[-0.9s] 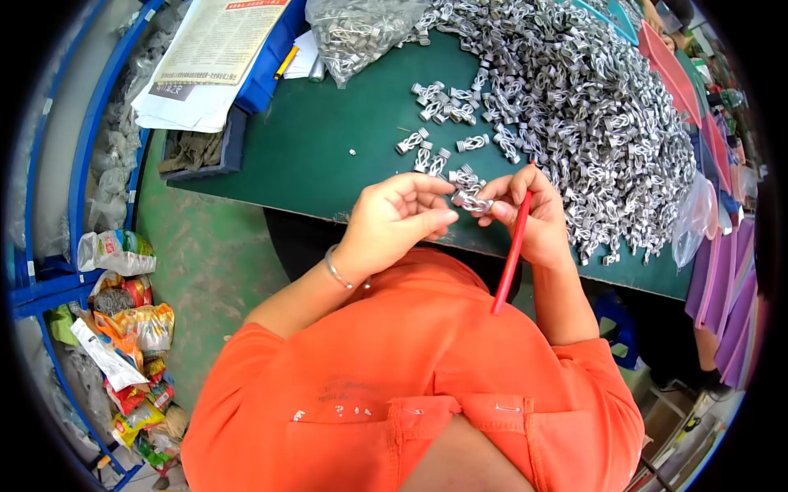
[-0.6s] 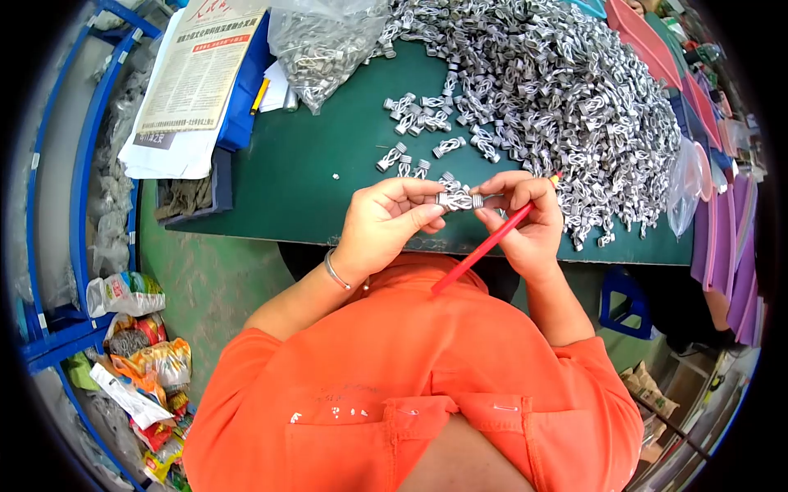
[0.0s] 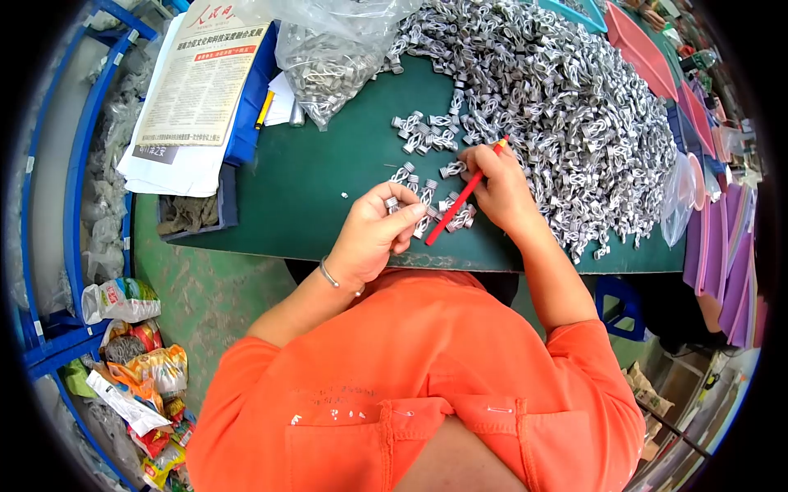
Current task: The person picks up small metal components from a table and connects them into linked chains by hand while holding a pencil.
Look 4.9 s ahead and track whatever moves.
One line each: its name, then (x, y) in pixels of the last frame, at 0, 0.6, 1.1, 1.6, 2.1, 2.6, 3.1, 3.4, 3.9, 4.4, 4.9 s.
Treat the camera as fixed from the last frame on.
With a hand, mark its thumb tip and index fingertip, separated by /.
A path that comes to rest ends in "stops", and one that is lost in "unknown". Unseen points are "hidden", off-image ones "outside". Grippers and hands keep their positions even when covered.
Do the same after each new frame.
red pencil: (465, 193) (481, 229) (494, 214) (489, 192) (492, 219) (488, 230) (491, 225) (499, 181) (491, 187) (489, 210) (461, 163)
handful of silver metal components: (392, 205) (416, 186) (414, 173) (405, 184) (426, 184) (424, 191) (424, 181) (409, 189) (405, 173) (413, 176) (387, 183)
silver metal component: (453, 169) (458, 197) (470, 174) hidden hidden hidden hidden hidden hidden hidden hidden
silver metal component: hidden hidden hidden (491, 159) (463, 186) (466, 194) (466, 185) hidden hidden hidden hidden
silver metal component: hidden hidden hidden hidden (488, 148) (488, 148) (488, 148) (486, 150) (464, 153) (458, 174) hidden
left hand: (421, 208)/(418, 202) (446, 191)/(446, 174) (444, 172)/(450, 158) (423, 161)/(426, 161) (451, 193)/(449, 184) (451, 204)/(451, 185) (444, 184)/(451, 174) (415, 163)/(431, 160) (435, 171)/(433, 162) (447, 183)/(444, 167) (393, 154)/(401, 150)
right hand: (476, 170)/(484, 169) (474, 198)/(492, 198) (481, 190)/(520, 188) (503, 174)/(510, 170) (478, 190)/(502, 186) (475, 203)/(501, 200) (474, 199)/(512, 192) (498, 157)/(517, 162) (485, 155)/(507, 163) (478, 187)/(507, 177) (462, 144)/(478, 145)

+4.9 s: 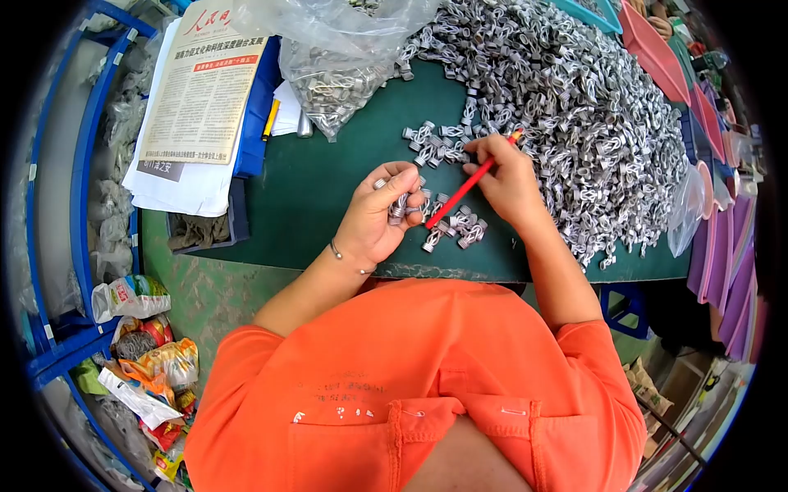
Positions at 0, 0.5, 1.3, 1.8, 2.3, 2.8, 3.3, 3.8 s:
red pencil: (473, 180) (484, 219) (487, 233) (481, 238) (501, 246) (500, 276) (492, 251) (517, 270)
handful of silver metal components: (399, 203) (407, 187) (405, 205) (425, 210) (431, 218) (434, 239) (340, 301) hidden
silver metal component: (473, 169) (452, 182) hidden hidden hidden hidden hidden hidden
silver metal component: hidden hidden (466, 216) (464, 217) (468, 214) (477, 238) hidden hidden
silver metal component: hidden hidden hidden hidden hidden hidden (470, 233) (489, 242)
left hand: (405, 174)/(414, 168) (439, 188)/(437, 176) (412, 171)/(422, 165) (454, 210)/(453, 201) (464, 228)/(466, 205) (459, 231)/(469, 217) (349, 286)/(355, 280) (403, 238)/(406, 233)
right hand: (475, 159)/(491, 161) (469, 192)/(494, 193) (477, 218)/(498, 210) (470, 214)/(493, 218) (488, 214)/(510, 210) (494, 249)/(526, 247) (492, 235)/(503, 233) (502, 249)/(527, 243)

